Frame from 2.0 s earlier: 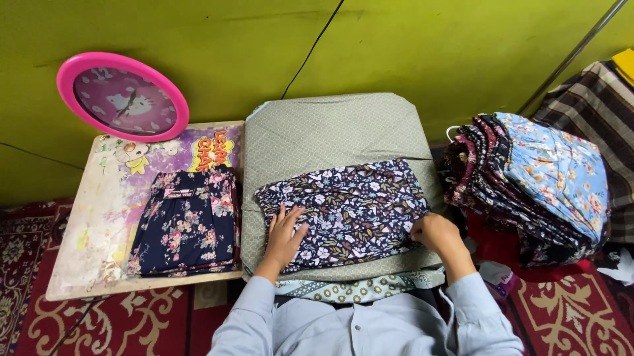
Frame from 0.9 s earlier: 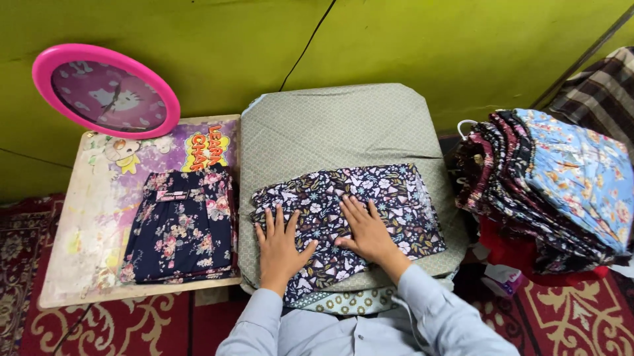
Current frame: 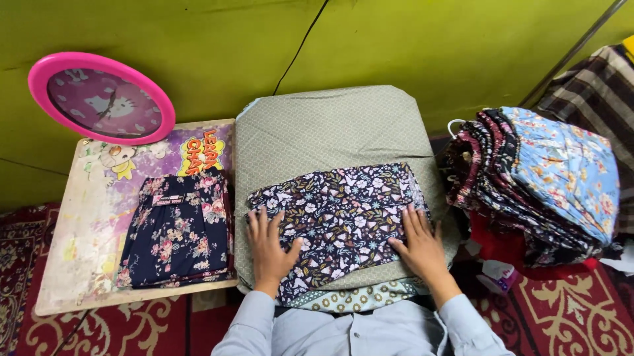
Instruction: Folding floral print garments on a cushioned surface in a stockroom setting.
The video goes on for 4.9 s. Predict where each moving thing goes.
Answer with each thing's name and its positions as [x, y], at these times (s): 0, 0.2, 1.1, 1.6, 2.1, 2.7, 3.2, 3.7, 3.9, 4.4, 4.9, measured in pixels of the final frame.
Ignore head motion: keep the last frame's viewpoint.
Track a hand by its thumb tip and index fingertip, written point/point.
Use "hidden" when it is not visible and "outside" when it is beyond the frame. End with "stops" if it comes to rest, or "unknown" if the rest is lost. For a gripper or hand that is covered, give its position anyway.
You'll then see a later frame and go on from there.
left hand: [301, 237]/[282, 211] [286, 234]/[268, 212] [301, 228]/[282, 202] [314, 238]/[298, 207] [316, 240]/[299, 208] [317, 240]/[299, 210] [315, 240]/[296, 208] [314, 240]/[298, 213] [315, 239]/[299, 213] [308, 243]/[280, 207] [322, 246]/[305, 209]
right hand: [382, 241]/[401, 212] [308, 281]/[307, 231] [445, 221]/[459, 206] [319, 266]/[322, 223] [309, 242]/[318, 201] [362, 210]/[378, 179] [432, 243]/[427, 232] [432, 236]/[440, 233] [432, 235]/[439, 227] [324, 242]/[324, 230] [317, 227]/[336, 191]

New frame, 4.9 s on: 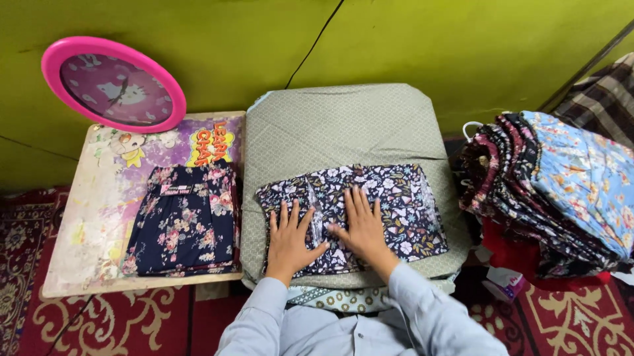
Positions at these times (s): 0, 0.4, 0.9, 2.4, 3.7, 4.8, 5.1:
dark pants with white flower and olive leaf print: [352, 219] [350, 219] [350, 219] [346, 221] [314, 222] [341, 142] [338, 219]
left hand: [329, 245]/[313, 207] [328, 244]/[312, 207] [327, 247]/[311, 207] [346, 281]/[342, 245] [355, 205]/[368, 191] [274, 149]/[270, 156] [288, 275]/[289, 280]
right hand: [325, 226]/[345, 191] [319, 192]/[338, 163] [347, 254]/[356, 221] [391, 229]/[411, 206] [335, 243]/[347, 216] [415, 155]/[399, 148] [401, 260]/[386, 256]

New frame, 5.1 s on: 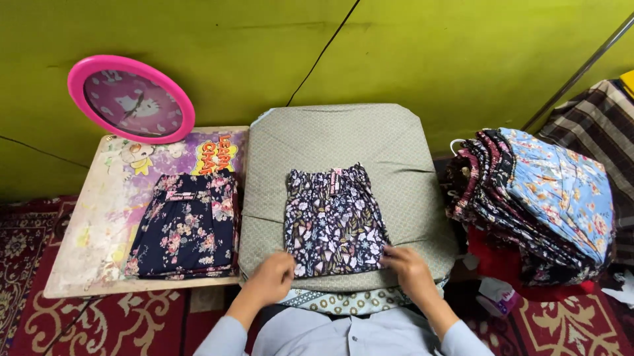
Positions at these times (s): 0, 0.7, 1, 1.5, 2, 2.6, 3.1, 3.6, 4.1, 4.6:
dark pants with white flower and olive leaf print: [335, 222] [335, 221] [335, 221] [335, 221] [335, 221] [335, 221] [335, 221] [335, 221] [267, 207] [194, 220]
left hand: [286, 274]/[287, 278] [337, 234]/[322, 208] [337, 219]/[316, 189] [333, 216]/[314, 188] [330, 216]/[314, 189] [338, 224]/[324, 190] [332, 254]/[312, 221] [308, 242]/[290, 219] [232, 213]/[227, 192] [193, 230]/[163, 204]
right hand: [394, 263]/[380, 259] [335, 235]/[333, 212] [339, 210]/[351, 186] [329, 191]/[343, 170] [341, 211]/[341, 191] [345, 202]/[353, 183] [349, 239]/[363, 214] [373, 236]/[376, 211] [304, 218]/[298, 195] [235, 247]/[233, 237]

